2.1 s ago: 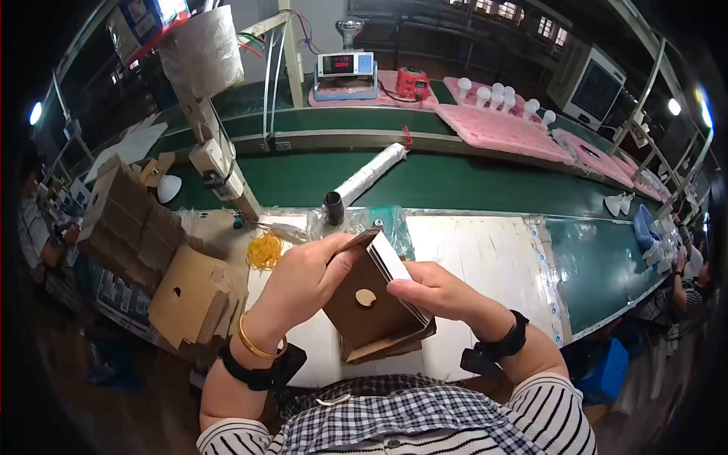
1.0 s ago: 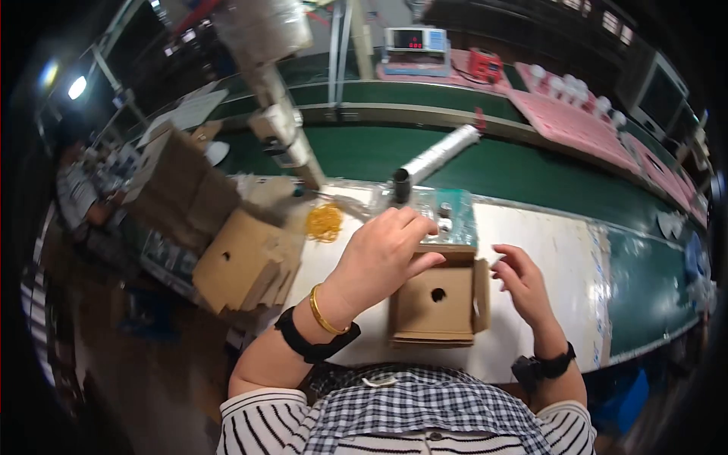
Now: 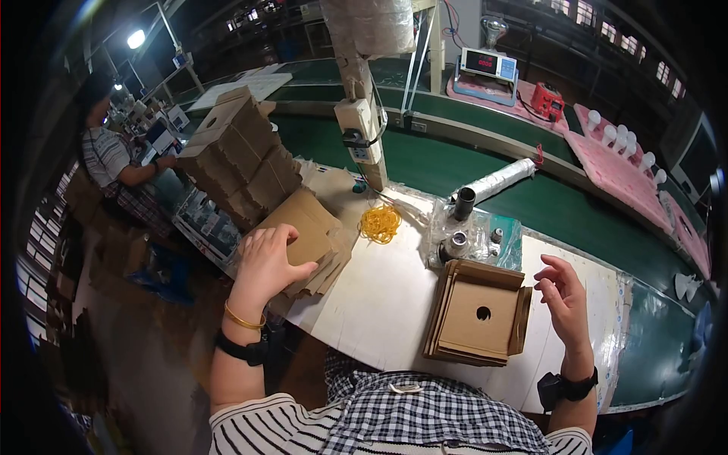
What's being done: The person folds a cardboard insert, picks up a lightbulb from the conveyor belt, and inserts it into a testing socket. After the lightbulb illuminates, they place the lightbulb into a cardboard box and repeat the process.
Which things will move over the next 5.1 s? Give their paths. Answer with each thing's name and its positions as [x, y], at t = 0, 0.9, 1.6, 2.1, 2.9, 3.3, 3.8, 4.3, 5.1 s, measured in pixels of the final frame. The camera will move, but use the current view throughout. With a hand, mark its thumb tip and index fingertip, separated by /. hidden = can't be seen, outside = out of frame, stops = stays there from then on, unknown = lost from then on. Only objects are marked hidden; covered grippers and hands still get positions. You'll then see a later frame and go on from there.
bunch of brown cardboard inserts: [300, 231] [503, 233] [490, 301] [490, 304] [493, 293] [508, 290] [569, 261] [542, 262] [496, 327]
left hand: [309, 265]/[291, 237] [458, 235]/[487, 225] [424, 266]/[443, 268] [421, 275]/[444, 282] [425, 257]/[447, 278] [455, 300]/[471, 284] [543, 352]/[542, 250] [515, 286]/[506, 266] [499, 371]/[521, 279]
right hand: [544, 284]/[543, 259] [512, 289]/[518, 262] [513, 319]/[520, 288] [548, 289]/[524, 295] [548, 287]/[515, 280] [551, 293]/[540, 277] [607, 224]/[584, 235] [536, 281]/[533, 270] [507, 331]/[509, 295]

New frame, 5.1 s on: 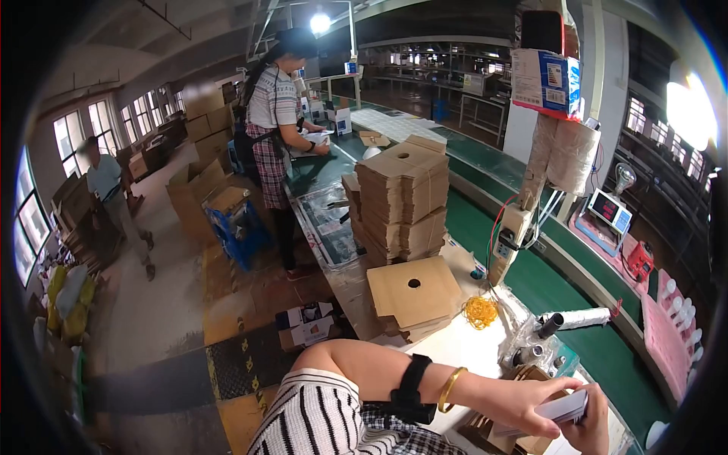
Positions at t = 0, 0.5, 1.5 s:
bunch of brown cardboard inserts: [555, 411] [555, 405] [576, 365]
left hand: [554, 434]/[583, 384] [564, 404]/[589, 372] [585, 348]/[583, 293]
right hand: [554, 420]/[568, 395] [578, 406]/[579, 386] [588, 363]/[597, 354]

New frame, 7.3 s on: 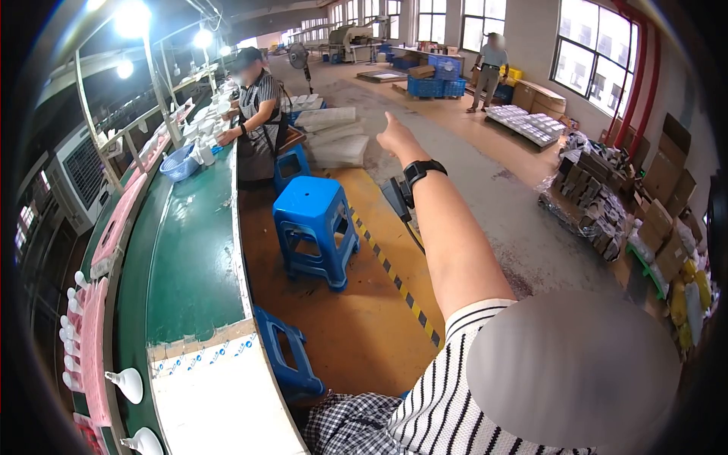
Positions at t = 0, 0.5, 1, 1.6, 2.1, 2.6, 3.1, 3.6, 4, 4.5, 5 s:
white reflector lightbulb: [144, 444] [144, 444] [144, 444] [144, 444] [144, 444] hidden hidden outside hidden hidden hidden
white reflector lightbulb: [127, 384] [127, 384] [127, 384] [127, 384] [127, 384] [127, 384] [127, 384] [127, 384] [127, 384] [127, 384] [151, 429]

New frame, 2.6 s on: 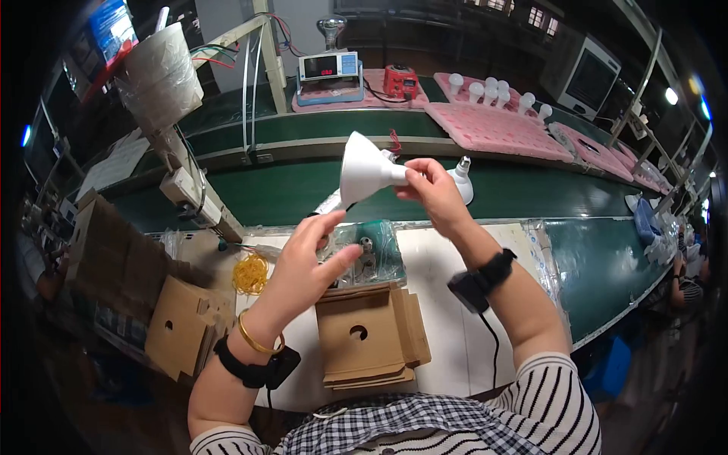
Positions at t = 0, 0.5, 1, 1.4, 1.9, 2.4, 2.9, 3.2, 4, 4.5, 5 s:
single folded cardboard insert: hidden hidden [359, 333] [349, 334] [343, 334] [315, 195] [283, 146] [265, 163] [204, 188] stops
white reflector lightbulb: [370, 169] [391, 244] [372, 227] [368, 231] [365, 232] [390, 184] [310, 163] [281, 192] [221, 213] stops
white reflector lightbulb: [460, 184] [460, 184] [460, 184] [460, 184] [460, 184] [426, 189] [393, 195] [381, 178] [382, 218] [380, 225] [379, 228]
left hand: [356, 252]/[343, 214] [386, 291]/[371, 235] [375, 384]/[362, 370] [368, 372]/[361, 366] [365, 371]/[359, 361] [289, 197]/[312, 195] [282, 148]/[283, 144] [276, 168]/[279, 157] [355, 318]/[351, 312] [376, 386]/[365, 367] [375, 370]/[369, 364]
right hand: [407, 171]/[402, 168] [393, 304]/[365, 193] [359, 260]/[348, 210] [359, 257]/[345, 209] [357, 257]/[346, 208] [422, 160]/[405, 134] [382, 160]/[385, 149] [405, 162]/[405, 159] [368, 259]/[359, 205] [360, 259]/[348, 210] [362, 259]/[352, 210]

